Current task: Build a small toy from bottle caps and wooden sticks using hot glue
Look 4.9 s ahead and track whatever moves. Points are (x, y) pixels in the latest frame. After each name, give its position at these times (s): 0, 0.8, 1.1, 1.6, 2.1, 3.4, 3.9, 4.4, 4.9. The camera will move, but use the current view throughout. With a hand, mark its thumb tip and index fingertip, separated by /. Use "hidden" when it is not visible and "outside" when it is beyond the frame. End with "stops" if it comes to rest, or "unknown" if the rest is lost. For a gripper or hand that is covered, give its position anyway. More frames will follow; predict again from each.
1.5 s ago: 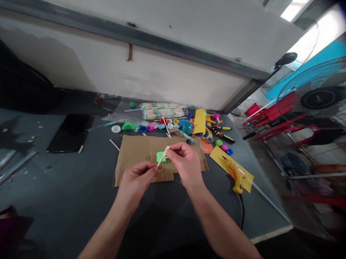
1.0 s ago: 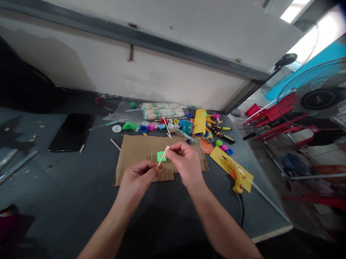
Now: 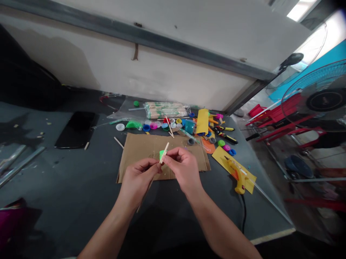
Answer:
long wooden stick: (153, 177) (152, 177) (152, 178) (153, 178) (162, 178) (143, 170) (142, 167) (141, 164) (153, 171)
short wooden stick piece: (164, 153) (169, 153) (185, 134) hidden hidden hidden hidden hidden hidden
black and yellow cutting pliers: (224, 134) (224, 134) (224, 134) (224, 134) (224, 134) (224, 134) (224, 134) (228, 138) (234, 145)
left hand: (161, 164)/(162, 167) (160, 163)/(160, 165) (160, 163)/(159, 164) (162, 163)/(162, 166) (170, 170)/(169, 174) (149, 156)/(147, 155) (144, 153)/(144, 152) (145, 151)/(144, 151) (161, 158)/(158, 160)
right hand: (162, 157)/(165, 156) (169, 152)/(171, 151) (185, 135)/(184, 135) (189, 133)/(187, 126) (174, 156)/(172, 159) (229, 153)/(231, 156) (223, 131)/(221, 125) unknown

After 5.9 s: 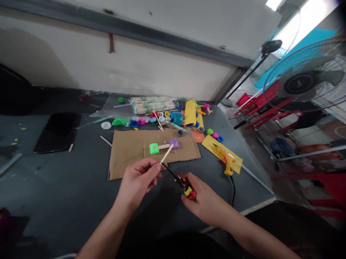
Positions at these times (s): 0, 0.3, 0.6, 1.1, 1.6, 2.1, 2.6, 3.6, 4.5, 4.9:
black and yellow cutting pliers: (187, 189) (187, 186) (188, 186) (184, 186) (187, 185) (186, 186) (187, 185) (184, 184) (182, 184) (181, 183)
right hand: (185, 196)/(184, 189) (186, 194)/(185, 187) (187, 194)/(186, 187) (185, 193)/(183, 185) (185, 191)/(184, 185) (185, 192)/(184, 186) (186, 191)/(185, 185) (183, 190)/(180, 183) (181, 189)/(178, 184) (180, 188)/(177, 184)

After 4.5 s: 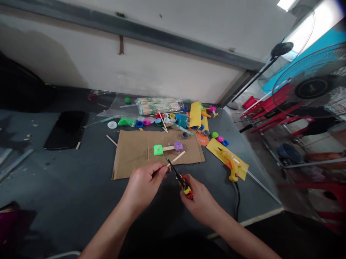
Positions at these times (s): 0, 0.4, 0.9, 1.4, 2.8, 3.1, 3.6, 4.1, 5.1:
long wooden stick: (157, 174) (156, 174) (156, 157) (163, 151) (160, 162) (160, 162) (161, 161) (161, 161) (152, 139)
black and yellow cutting pliers: (186, 188) (185, 187) (186, 172) (186, 168) (184, 179) (184, 178) (184, 178) (186, 178) (180, 155)
left hand: (166, 167)/(167, 176) (164, 166)/(166, 171) (165, 150)/(167, 155) (171, 147)/(171, 151) (168, 155)/(169, 158) (169, 156)/(169, 158) (169, 155)/(170, 159) (170, 156)/(170, 160) (164, 133)/(166, 137)
right hand: (184, 192)/(182, 188) (183, 192)/(181, 187) (182, 176)/(181, 170) (182, 174)/(180, 168) (178, 183)/(177, 179) (179, 182)/(178, 178) (179, 182)/(178, 176) (180, 182)/(178, 177) (175, 161)/(175, 156)

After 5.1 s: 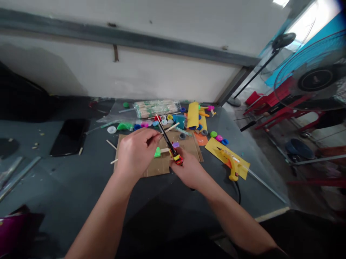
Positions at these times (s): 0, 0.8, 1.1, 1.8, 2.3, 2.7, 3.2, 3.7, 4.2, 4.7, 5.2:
long wooden stick: (146, 142) (145, 134) (145, 134) (147, 134) (146, 134) (139, 130) (138, 131) (147, 144) (150, 149) (149, 149) (145, 150)
black and yellow cutting pliers: (176, 157) (171, 153) (173, 154) (173, 154) (173, 154) (169, 146) (167, 147) (176, 160) (177, 164) (176, 165) (172, 163)
left hand: (158, 137)/(160, 140) (157, 130)/(159, 132) (158, 131)/(160, 133) (158, 131)/(161, 135) (157, 131)/(161, 135) (150, 126)/(154, 129) (149, 127)/(152, 130) (158, 139)/(159, 144) (161, 144)/(163, 149) (161, 145)/(163, 151) (157, 144)/(159, 153)
right hand: (172, 163)/(171, 158) (167, 158)/(166, 154) (168, 158)/(168, 154) (168, 158)/(166, 152) (167, 160)/(166, 152) (162, 153)/(163, 146) (160, 154)/(161, 147) (171, 168)/(169, 157) (173, 176)/(169, 165) (173, 176)/(169, 165) (168, 174)/(167, 165)

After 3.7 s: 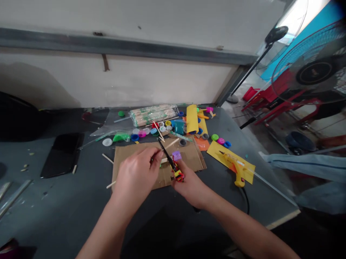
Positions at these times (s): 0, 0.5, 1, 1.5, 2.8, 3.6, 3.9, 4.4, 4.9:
long wooden stick: (144, 163) (148, 166) (147, 166) (143, 167) (119, 156) (136, 140) (135, 146) stops
black and yellow cutting pliers: (177, 173) (178, 177) (177, 178) (174, 176) (215, 123) (219, 127) (221, 130) stops
short wooden stick piece: hidden hidden hidden hidden hidden (205, 117) (191, 152) (169, 170) (166, 175)
left hand: (156, 153)/(158, 157) (160, 157)/(163, 161) (160, 158)/(163, 163) (156, 157)/(158, 166) (132, 144)/(135, 145) (149, 138)/(153, 136) (146, 139)/(151, 135) (165, 179)/(170, 166) (164, 180)/(169, 176)
right hand: (173, 182)/(170, 170) (175, 192)/(171, 178) (176, 193)/(171, 180) (170, 190)/(168, 178) (222, 131)/(213, 121) (208, 120)/(207, 119) (192, 149)/(191, 143) (171, 165)/(172, 162) (166, 171)/(167, 171)

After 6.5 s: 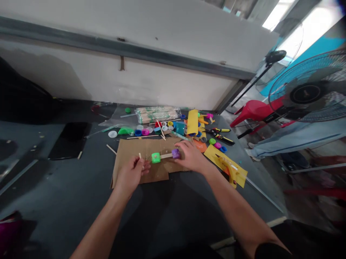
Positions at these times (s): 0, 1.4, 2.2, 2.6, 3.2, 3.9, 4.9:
short wooden stick piece: (141, 158) (153, 138) (163, 133) (159, 136) (156, 140) stops
toy of green and purple caps joined by sticks: (166, 155) (161, 154) (162, 154) (157, 158) stops
left hand: (145, 158)/(144, 161) (150, 142)/(149, 143) (153, 152)/(152, 148) (150, 150)/(153, 147) (153, 149)/(156, 146) stops
right hand: (177, 158)/(175, 148) (157, 138)/(153, 137) (169, 135)/(169, 132) (159, 139)/(162, 138) (157, 140)/(156, 141) (157, 140)/(158, 143) (156, 142)/(157, 135)

